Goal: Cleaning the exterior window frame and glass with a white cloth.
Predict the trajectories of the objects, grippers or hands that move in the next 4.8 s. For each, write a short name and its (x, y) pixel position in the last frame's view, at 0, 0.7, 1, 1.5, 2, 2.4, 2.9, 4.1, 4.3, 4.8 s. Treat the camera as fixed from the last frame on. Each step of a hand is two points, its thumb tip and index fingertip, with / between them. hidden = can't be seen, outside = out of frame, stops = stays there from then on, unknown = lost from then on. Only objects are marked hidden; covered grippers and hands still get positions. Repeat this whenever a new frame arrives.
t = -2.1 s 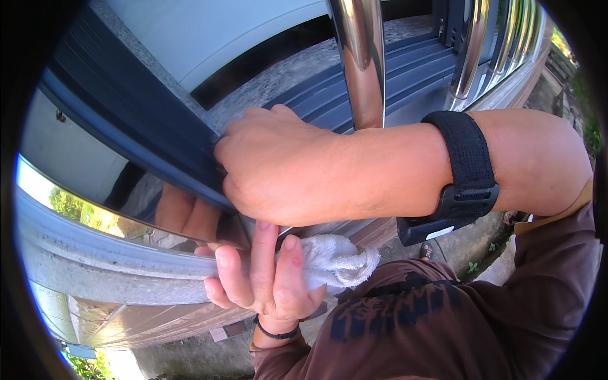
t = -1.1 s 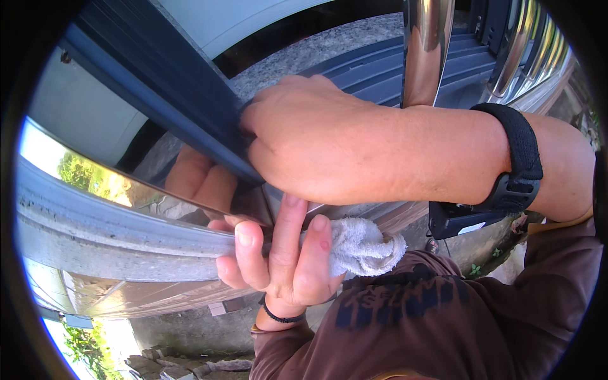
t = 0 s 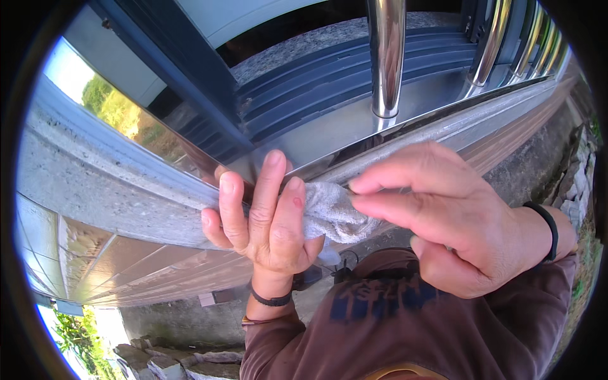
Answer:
white cloth with blue print: (337, 213) (319, 175) (330, 88) hidden outside (231, 21) hidden hidden hidden (491, 71)
left hand: (323, 213)/(295, 181) (276, 181)/(275, 149) unknown
right hand: (433, 226)/(373, 202) (486, 171)/(479, 157) (481, 169)/(476, 157) (468, 169)/(465, 162) (462, 176)/(458, 168) (456, 173)/(452, 166) (452, 193)/(450, 188) (454, 218)/(452, 213) (460, 221)/(458, 218) (461, 223)/(459, 219)

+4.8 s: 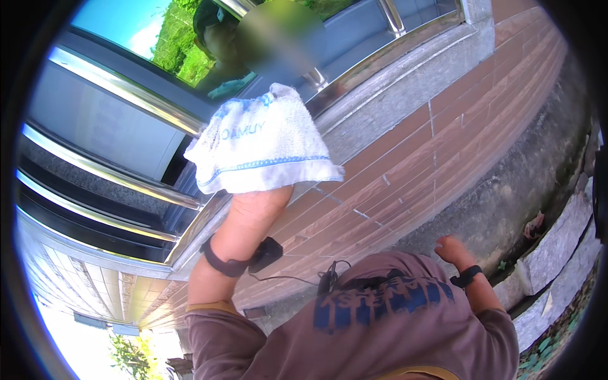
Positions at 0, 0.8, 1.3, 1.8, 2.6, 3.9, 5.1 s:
white cloth with blue print: (261, 142) (361, 86) (272, 169) (223, 215) (188, 265) (199, 245) (74, 202)
left hand: (294, 137)/(285, 103) (401, 67)/(395, 52) (315, 164)/(294, 126) (248, 215)/(223, 189) (191, 244)/(170, 236) (204, 219)/(180, 209) unknown
right hand: (436, 246)/(438, 240) (443, 246)/(444, 240) (455, 249)/(456, 244) (457, 244)/(457, 240) (459, 233)/(457, 229) (474, 258)/(474, 255) unknown

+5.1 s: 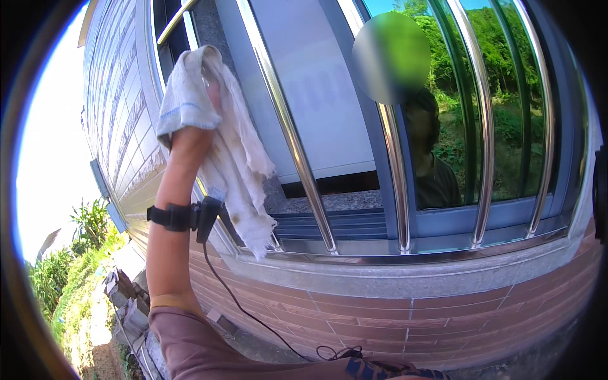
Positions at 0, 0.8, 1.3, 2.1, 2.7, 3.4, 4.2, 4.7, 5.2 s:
white cloth with blue print: (219, 128) (272, 247) (310, 260) (316, 306) (435, 331) (530, 283) (384, 305) (307, 278) (255, 277)
left hand: (209, 65)/(189, 46) (250, 225)/(241, 209) (332, 262)/(310, 231) (336, 306)/(342, 287) (443, 350)/(461, 328) (314, 286)/(304, 268) (299, 324)/(300, 312) (246, 358)/(247, 352) (243, 364)/(243, 363)

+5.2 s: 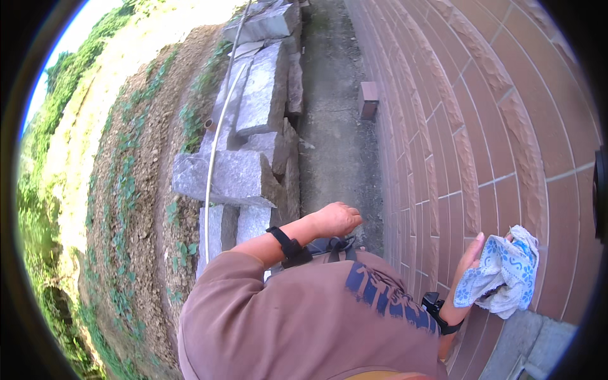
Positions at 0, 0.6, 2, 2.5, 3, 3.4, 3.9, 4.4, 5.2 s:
white cloth with blue print: (502, 273) (501, 157) (416, 21) (413, 23) (397, 20) (405, 22) (403, 24) (404, 26) (357, 59)
left hand: (350, 225)/(352, 222) (310, 185)/(309, 184) (264, 193)/(254, 184) (262, 193)/(254, 184) (261, 192)/(253, 184) (261, 192)/(254, 185) (261, 192)/(254, 184) (261, 191)/(253, 183) (294, 260)/(294, 262)
right hand: (484, 232)/(508, 226) (471, 137)/(491, 124) (389, 75)/(389, 65) (402, 70)/(400, 62) (413, 49)/(412, 39) (408, 44)/(410, 36) (385, 33)/(388, 25) (386, 32)/(387, 15) (355, 40)/(360, 32)

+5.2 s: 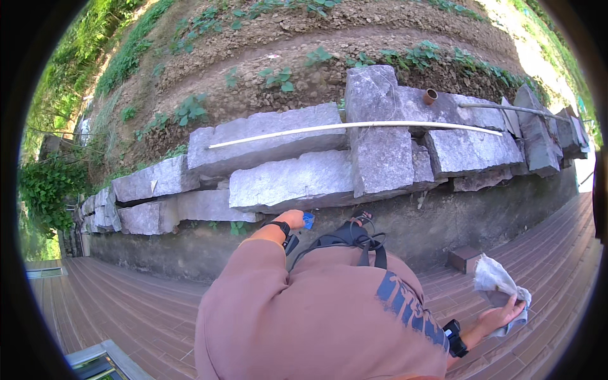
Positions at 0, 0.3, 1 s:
white cloth with blue print: (501, 290) (478, 250) (376, 184)
left hand: (303, 221)/(300, 219) (303, 230)/(303, 225) (234, 246)/(235, 243)
right hand: (517, 293)/(524, 292) (505, 272)/(503, 261) (410, 182)/(411, 175)

